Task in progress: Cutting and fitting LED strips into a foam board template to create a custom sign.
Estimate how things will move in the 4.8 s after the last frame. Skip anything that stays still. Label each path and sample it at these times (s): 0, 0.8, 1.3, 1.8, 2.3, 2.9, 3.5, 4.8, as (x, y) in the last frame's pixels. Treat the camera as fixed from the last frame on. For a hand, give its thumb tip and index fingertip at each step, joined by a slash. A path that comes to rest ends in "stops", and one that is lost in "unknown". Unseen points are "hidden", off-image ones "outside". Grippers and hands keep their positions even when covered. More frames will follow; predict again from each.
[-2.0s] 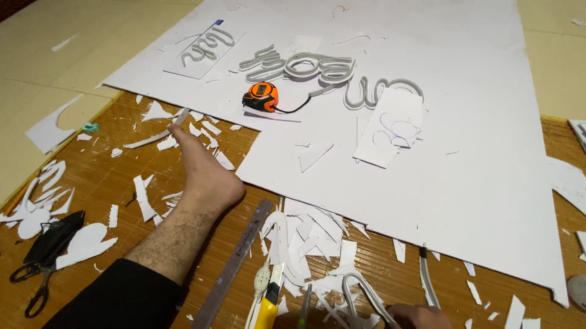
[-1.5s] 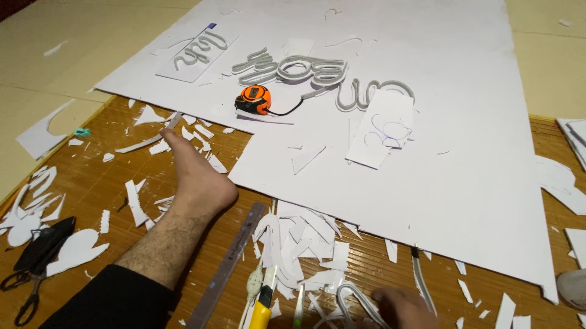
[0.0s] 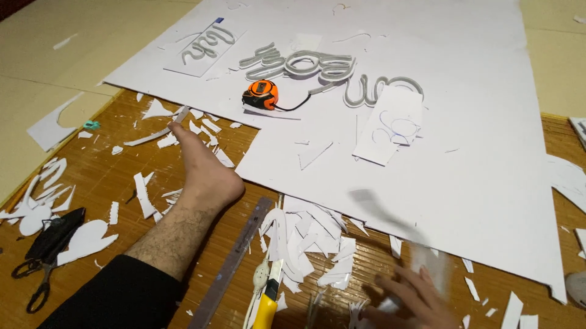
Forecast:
curved LED strip on white foam backing: (417, 265) (386, 279) (385, 280) (384, 279) (390, 283) (381, 289) stops
left hand: (172, 130)/(182, 140) (204, 149)/(176, 136) (170, 132)/(183, 140) (174, 128)/(185, 135) (182, 132)/(179, 134) (195, 137)/(176, 134) (172, 127)/(185, 138) (170, 125)/(191, 138)
right hand: (376, 324)/(369, 312) (383, 318)/(375, 325) (369, 318)/(360, 317) (367, 320)/(368, 321) (366, 324)/(366, 322) outside/(367, 324) outside (368, 327)/outside

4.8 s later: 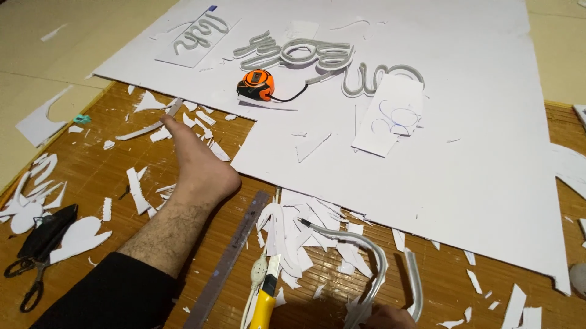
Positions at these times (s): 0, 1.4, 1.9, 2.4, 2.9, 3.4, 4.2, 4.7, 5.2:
curved LED strip on white foam backing: (379, 281) (381, 282) (390, 278) (385, 275) (386, 276) (388, 281) (367, 280) stops
left hand: (161, 119)/(184, 133) (165, 123)/(180, 135) (161, 125)/(177, 136) (192, 134)/(173, 131) (162, 123)/(184, 135) stops
right hand: (367, 320)/(371, 322) (353, 322)/(362, 320) (358, 316)/(359, 310) (364, 320)/(358, 317) (361, 321)/(358, 318) (362, 327)/(364, 317) (362, 322)/(357, 324) (372, 313)/(363, 315) (367, 326)/(363, 325)

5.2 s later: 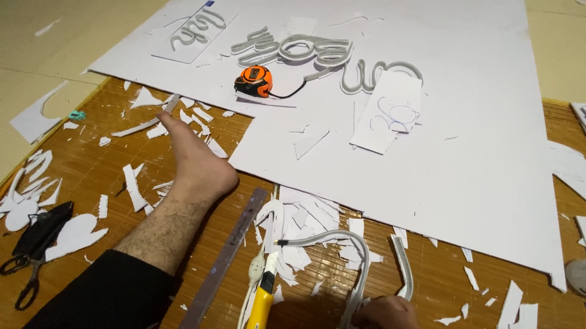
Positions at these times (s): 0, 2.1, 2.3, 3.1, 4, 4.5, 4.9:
curved LED strip on white foam backing: (363, 279) hidden (391, 282) (371, 274) (359, 280) (363, 280) (366, 280)
small green-handled scissors: hidden (318, 294) (322, 294) (312, 295) (304, 295) (311, 303) hidden

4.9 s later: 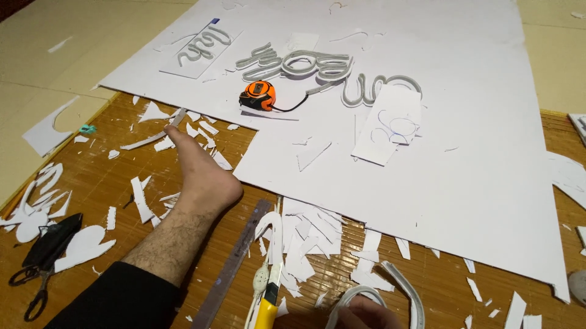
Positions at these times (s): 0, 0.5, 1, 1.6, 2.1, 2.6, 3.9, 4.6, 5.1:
curved LED strip on white foam backing: (368, 289) (371, 289) (371, 288) (375, 286) (354, 277) (354, 283) (383, 288) (390, 278) (377, 277)
small green-handled scissors: hidden hidden hidden hidden (275, 310) (284, 299) (306, 302) (325, 303) (313, 300)

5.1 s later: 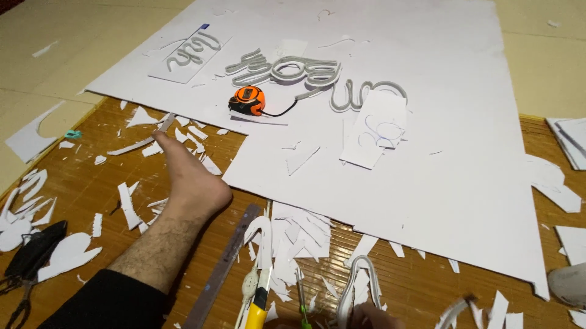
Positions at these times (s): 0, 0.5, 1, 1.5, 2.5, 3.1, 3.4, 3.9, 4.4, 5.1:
curved LED strip on white foam backing: (366, 279) (367, 276) (387, 274) (376, 272) (355, 296) (362, 276) (361, 272) (361, 273) (361, 284) (352, 282)
small green-handled scissors: (302, 303) (304, 312) (320, 307) stops
yellow utility knife: (258, 305) (258, 305) (260, 303) (278, 297) (333, 312) (347, 296) (351, 292) (357, 291) (311, 312) (302, 309)
left hand: (153, 138)/(167, 150) (158, 139)/(168, 148) (168, 142)/(162, 145) (148, 139)/(168, 148) (156, 141)/(167, 146) (170, 140)/(196, 144) (193, 144)/(177, 150) (174, 141)/(181, 151) (171, 141)/(179, 148) (162, 135)/(181, 153)
right hand: (357, 321)/(353, 322) (366, 301)/(377, 283) (391, 302)/(403, 267) (378, 303)/(390, 263) (368, 291)/(362, 253) (378, 282)/(367, 254) (377, 285)/(367, 252) (369, 305)/(369, 252) (369, 285)/(371, 265) (372, 311)/(381, 315)

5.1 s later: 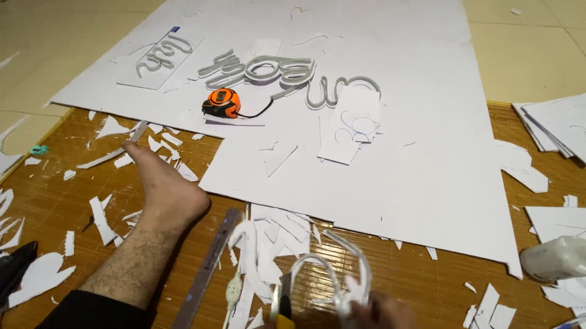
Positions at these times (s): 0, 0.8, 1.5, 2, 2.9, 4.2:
curved LED strip on white foam backing: (337, 279) (323, 274) (322, 272) (323, 271) stops
yellow utility knife: (285, 311) (350, 294) (358, 294) (358, 298) (354, 316) (351, 293)
left hand: (122, 144)/(149, 161) (135, 150)/(142, 158) (133, 147)/(149, 157) (180, 166)/(141, 147) (138, 146)/(147, 155) (141, 152)/(147, 160)
right hand: (358, 305)/(366, 308) (362, 284)/(362, 275) (361, 282)/(359, 289) (363, 282)/(362, 287) (364, 282)/(362, 294) (370, 279)/(367, 285)

